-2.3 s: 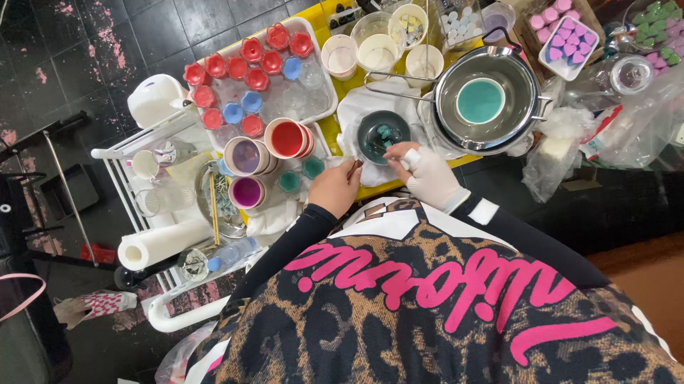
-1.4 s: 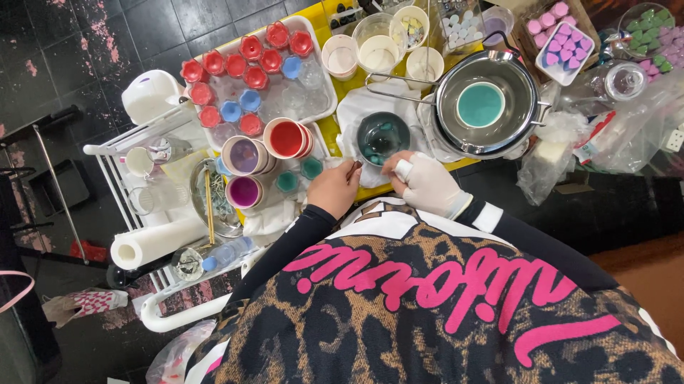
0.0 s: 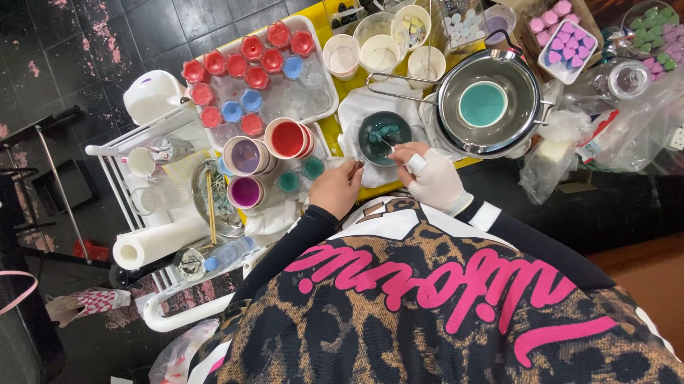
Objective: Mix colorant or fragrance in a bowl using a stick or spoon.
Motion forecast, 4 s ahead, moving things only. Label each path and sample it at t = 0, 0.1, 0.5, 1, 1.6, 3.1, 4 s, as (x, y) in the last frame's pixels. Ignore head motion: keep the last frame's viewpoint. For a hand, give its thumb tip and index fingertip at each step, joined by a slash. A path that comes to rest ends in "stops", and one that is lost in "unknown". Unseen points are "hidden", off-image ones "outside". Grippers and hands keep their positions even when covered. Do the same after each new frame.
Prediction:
thin metal stirring spoon: (388, 145) (388, 145) (389, 146) (389, 144) (386, 146) (397, 156) (402, 156)
right hand: (399, 168)/(394, 157) (398, 168)/(392, 156) (397, 165)/(392, 156) (399, 167)/(393, 157) (396, 170)/(390, 160) (407, 157)/(403, 154) (415, 158)/(413, 155)

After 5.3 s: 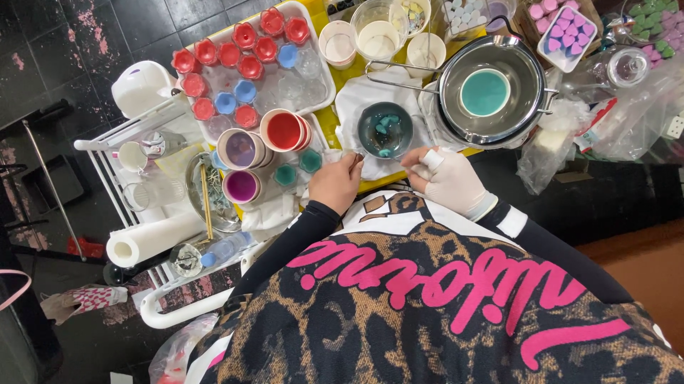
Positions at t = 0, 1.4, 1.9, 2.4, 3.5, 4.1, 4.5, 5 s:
right hand: (410, 176)/(406, 164) (402, 168)/(406, 155) (399, 163)/(416, 162) (405, 161)/(408, 151) (417, 168)/(408, 166) (410, 172)/(409, 167) (410, 166)/(405, 157) (408, 172)/(404, 163)

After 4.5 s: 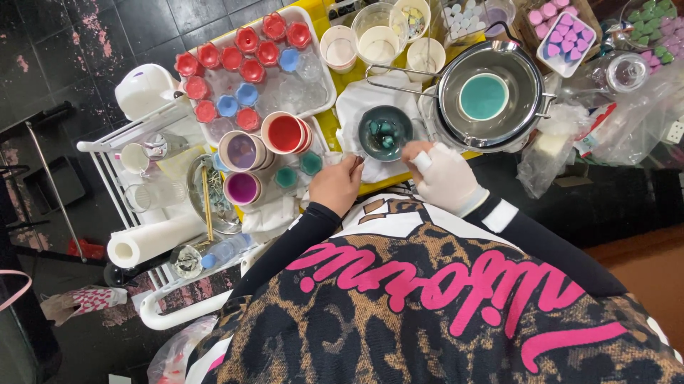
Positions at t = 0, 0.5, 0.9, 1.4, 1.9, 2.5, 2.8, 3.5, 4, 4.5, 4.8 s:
thin metal stirring spoon: (397, 151) (395, 156) (398, 152) (394, 155) (388, 159) (386, 142) (384, 159) (406, 140) (403, 143) (398, 152) (401, 147)
right hand: (411, 167)/(406, 158) (409, 173)/(404, 163) (411, 163)/(407, 155) (406, 167)/(402, 159) (397, 178)/(392, 169) (394, 167)/(389, 157) (395, 185)/(390, 173) (416, 163)/(413, 154) (412, 162)/(416, 156) (419, 171)/(413, 165) (413, 153)/(415, 146)

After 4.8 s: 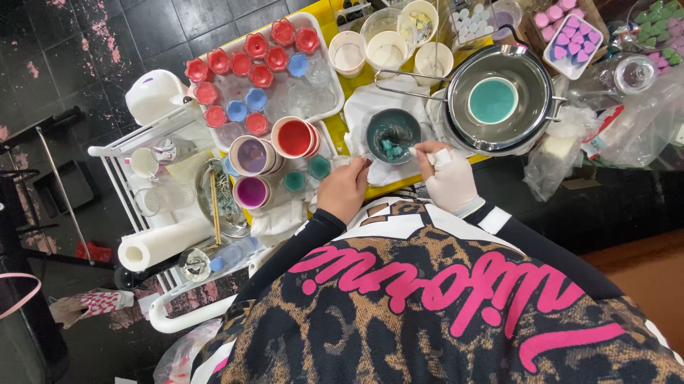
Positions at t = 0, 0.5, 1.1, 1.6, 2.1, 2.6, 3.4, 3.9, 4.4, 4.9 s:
thin metal stirring spoon: (405, 149) (405, 160) (406, 150) (398, 160) (398, 161) (404, 156) (400, 150) (394, 159) (396, 161) (387, 154)
right hand: (417, 155)/(419, 149) (411, 172)/(414, 162) (414, 160)/(417, 146) (416, 178)/(414, 174) (405, 168)/(422, 167) (420, 170)/(419, 163) (407, 161)/(419, 153) (413, 177)/(409, 171) (406, 178)/(407, 167) (402, 179)/(396, 171)

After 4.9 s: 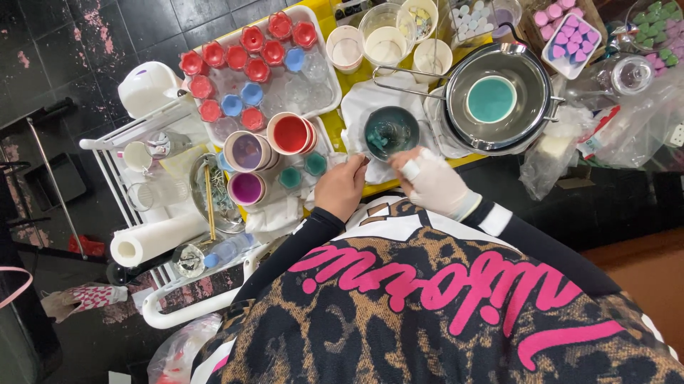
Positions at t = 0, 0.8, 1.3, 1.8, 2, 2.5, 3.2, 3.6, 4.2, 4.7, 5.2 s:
thin metal stirring spoon: (387, 153) (399, 158) (394, 158) (393, 159) (407, 151) (408, 159) (412, 148) (402, 156) (405, 159) (407, 149) (402, 146)
right hand: (403, 178)/(396, 169) (411, 180)/(405, 169) (407, 183)/(401, 172) (405, 181)/(402, 173) (421, 170)/(423, 165) (425, 174)/(423, 163) (424, 154)/(424, 145) (411, 169)/(421, 161) (409, 168)/(421, 165) (424, 171)/(415, 159) (417, 170)/(405, 157)

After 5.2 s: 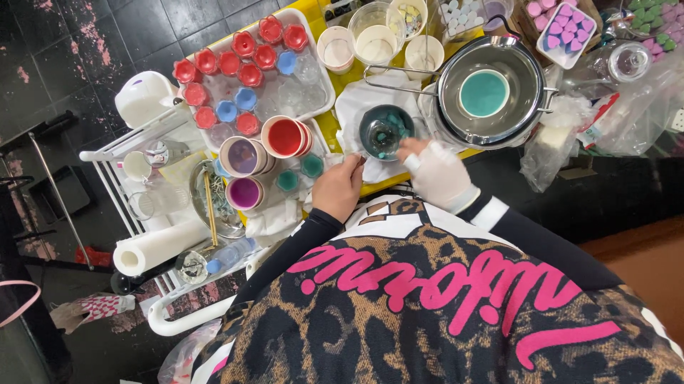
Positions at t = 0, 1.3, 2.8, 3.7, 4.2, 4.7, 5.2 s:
paper cup of teal wax: (484, 93) (484, 93) (488, 81) (480, 79) (487, 73) (490, 77) (495, 80)
left hand: (361, 169)/(358, 158) (362, 169)/(360, 158) (471, 103)/(490, 52) (477, 109)/(489, 49) (484, 104)/(503, 36) (491, 106)/(509, 40) (507, 113)/(517, 30)
right hand: (414, 168)/(401, 155) (401, 165)/(395, 157) (412, 182)/(403, 176) (407, 181)/(398, 176) stops

